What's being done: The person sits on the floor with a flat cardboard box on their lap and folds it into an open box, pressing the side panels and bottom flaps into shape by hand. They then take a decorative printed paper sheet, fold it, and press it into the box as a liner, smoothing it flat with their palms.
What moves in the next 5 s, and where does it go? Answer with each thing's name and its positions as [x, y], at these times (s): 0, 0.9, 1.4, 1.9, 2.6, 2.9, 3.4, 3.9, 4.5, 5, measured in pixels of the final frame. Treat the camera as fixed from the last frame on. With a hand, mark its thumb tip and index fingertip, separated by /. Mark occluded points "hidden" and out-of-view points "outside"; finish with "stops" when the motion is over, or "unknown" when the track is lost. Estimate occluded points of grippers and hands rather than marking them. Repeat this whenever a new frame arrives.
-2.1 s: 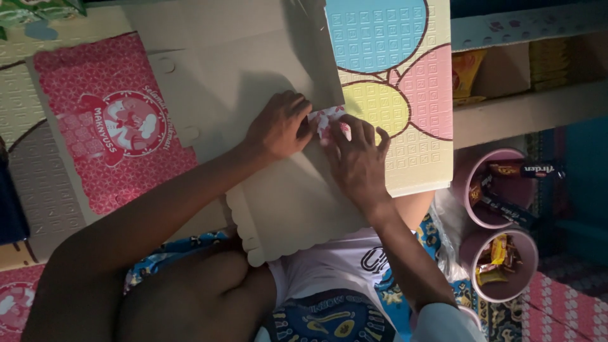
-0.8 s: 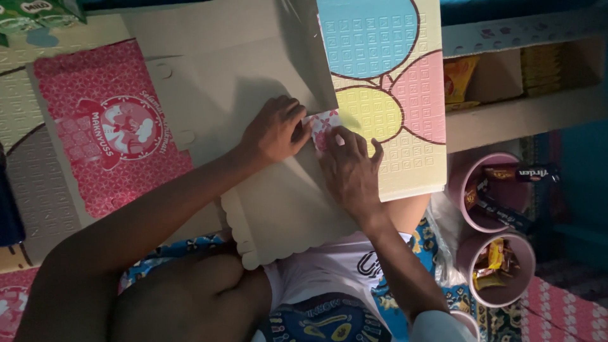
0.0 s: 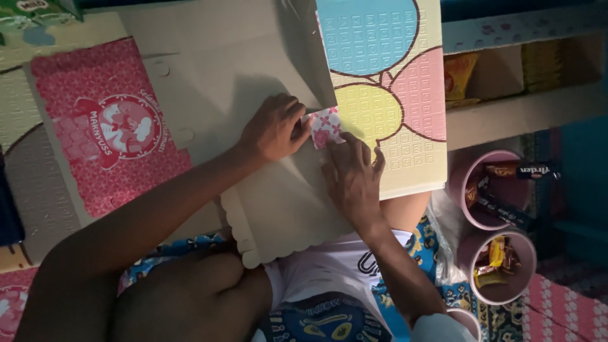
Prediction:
flat cardboard box blank with pink patterned outside: [261, 113] [266, 112] [264, 114] [264, 113] [258, 106] [268, 103] [320, 120] [326, 123] [323, 129] [314, 122]
left hand: [312, 120]/[297, 123] [320, 151]/[315, 132] [323, 158]/[315, 135] [321, 158]/[315, 134] [323, 162]/[320, 143] [342, 210]/[333, 189] [313, 189]/[300, 170] [332, 214]/[321, 190] [313, 182]/[306, 174] [312, 170]/[303, 171]
right hand: [323, 162]/[328, 145] [347, 133]/[350, 116] [348, 134]/[351, 123] [348, 133]/[349, 124] [334, 116]/[332, 115] [346, 113]/[351, 109] [375, 160]/[374, 159] [347, 177]/[348, 177] [332, 184]/[331, 177] [335, 171]/[334, 164]

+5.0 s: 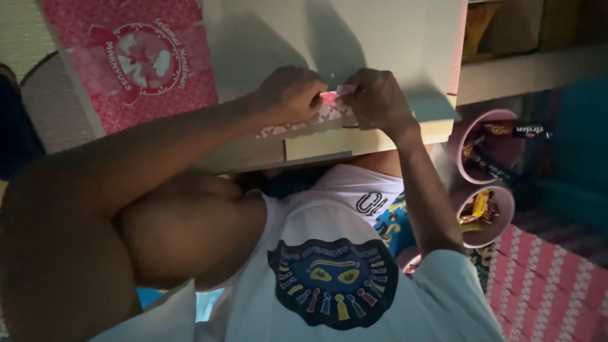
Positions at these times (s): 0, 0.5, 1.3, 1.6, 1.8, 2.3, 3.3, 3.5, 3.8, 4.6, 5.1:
flat cardboard box blank with pink patterned outside: [328, 40] [319, 43] [322, 40] [322, 37] [321, 35] [321, 37] [315, 36] [317, 34] [326, 35] [323, 45] [325, 48]
left hand: [321, 98]/[311, 98] [310, 97]/[301, 97] [314, 93]/[305, 95] [316, 93]/[305, 96] [314, 91]/[302, 96] [312, 90]/[301, 98] [307, 87]/[298, 91] [311, 87]/[301, 91] [337, 110]/[314, 100] [324, 84]/[341, 61] [331, 100]/[341, 94]
right hand: [346, 97]/[345, 90] [338, 108]/[349, 84] [326, 104]/[348, 83] [324, 106]/[347, 79] [319, 109]/[343, 81] [315, 106]/[336, 82] [335, 106]/[335, 93] [335, 95]/[338, 87] [388, 124]/[408, 99] [342, 106]/[369, 67] [370, 132]/[409, 109]

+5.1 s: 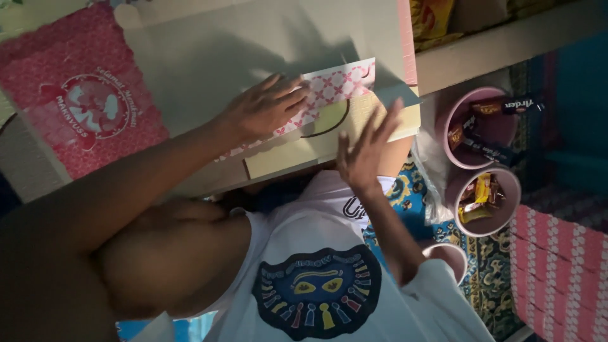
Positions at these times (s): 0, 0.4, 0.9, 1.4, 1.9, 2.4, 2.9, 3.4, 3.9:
flat cardboard box blank with pink patterned outside: [275, 57] [271, 60] [267, 56] [263, 54] [264, 52] [263, 62] [269, 52] [268, 46] [262, 35]
left hand: [293, 107]/[303, 99] [296, 108]/[303, 98] [286, 110]/[303, 103] [265, 124]/[302, 105] [268, 112]/[306, 105] [263, 94]/[278, 72] [244, 132]/[237, 129] [213, 144]/[211, 132] [195, 152]/[201, 136]
right hand: [341, 133]/[375, 104] [360, 126]/[377, 97] [337, 126]/[361, 81] [332, 127]/[362, 82] [336, 124]/[361, 78] [351, 139]/[368, 110] [287, 159]/[287, 146] [261, 148]/[259, 131] [267, 120]/[263, 114]

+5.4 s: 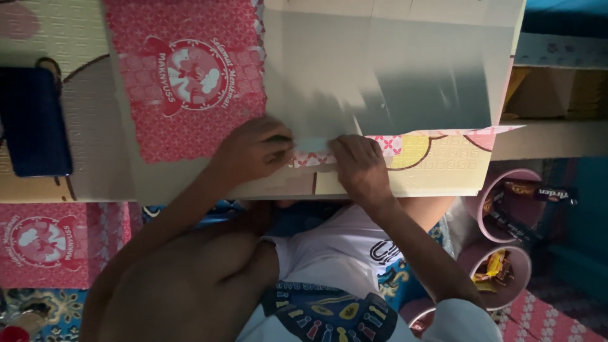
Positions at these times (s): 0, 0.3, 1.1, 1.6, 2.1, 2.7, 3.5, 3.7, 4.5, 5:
flat cardboard box blank with pink patterned outside: [380, 68] [382, 66] [378, 65] [378, 62] [377, 64] [387, 56] stops
left hand: [291, 148]/[289, 147] [293, 149]/[290, 146] [297, 151]/[289, 127] [292, 149]/[287, 123] [292, 158]/[289, 122] [299, 154]/[309, 105] [292, 143]/[294, 83] stops
right hand: [338, 153]/[330, 144] [331, 153]/[323, 144] [306, 149]/[301, 139] [299, 148]/[288, 140] [296, 145]/[289, 137] [340, 140]/[333, 134] [331, 144]/[323, 131] [323, 140]/[312, 130] [298, 127]/[299, 125] [288, 130]/[287, 127]

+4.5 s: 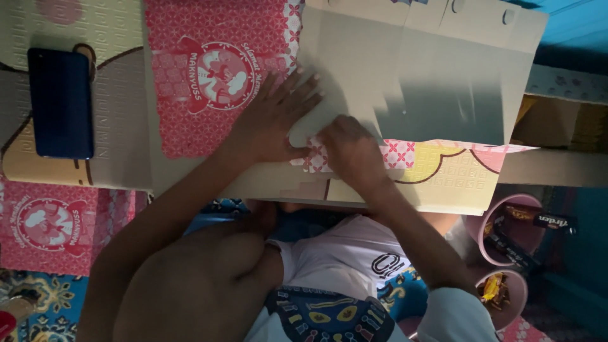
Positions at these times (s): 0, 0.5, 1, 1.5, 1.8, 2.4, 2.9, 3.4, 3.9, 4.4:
flat cardboard box blank with pink patterned outside: [410, 74] [411, 74] [410, 73] [411, 72] [409, 74] [409, 78] [423, 116] [417, 127] stops
left hand: [314, 153]/[323, 95] [312, 153]/[323, 96] [311, 151]/[324, 97] [312, 150]/[323, 97] [310, 153]/[323, 99] [309, 156]/[322, 102] [322, 201]/[339, 152] [375, 223]/[391, 174] [374, 217]/[392, 174] [386, 218]/[397, 179]
right hand: [322, 135]/[322, 133] [311, 137]/[310, 133] [350, 137]/[336, 134] [358, 142]/[356, 143] [361, 149]/[359, 147] [368, 137]/[369, 134] [391, 180]/[394, 175] [368, 213]/[395, 192] [356, 218]/[383, 177] [349, 227]/[377, 187]

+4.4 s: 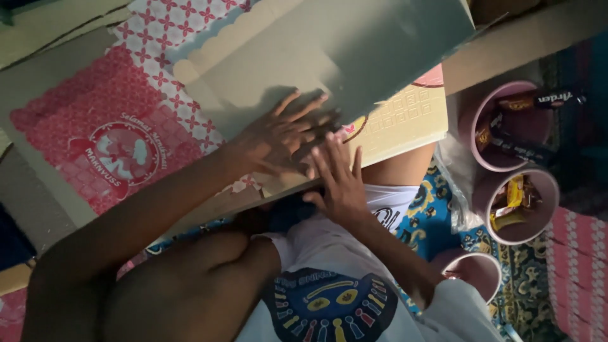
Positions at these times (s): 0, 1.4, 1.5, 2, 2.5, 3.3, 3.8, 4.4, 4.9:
flat cardboard box blank with pink patterned outside: [325, 68] [329, 70] [329, 69] [332, 61] [328, 62] [321, 59] [310, 49] [223, 75] [200, 75]
left hand: [315, 187]/[326, 134] [293, 216]/[313, 139] [296, 225]/[286, 159] [288, 222]/[293, 147] [290, 215]/[292, 146] [286, 209]/[281, 156] [274, 171]/[269, 161] [88, 111]/[20, 81] [136, 114]/[75, 85]
right hand: [300, 202]/[314, 149] [298, 212]/[305, 153] [303, 220]/[311, 162] [297, 214]/[301, 153] [288, 202]/[290, 141] [278, 182]/[273, 139] [296, 149]/[306, 142] [124, 84]/[126, 75] [111, 78]/[78, 55]

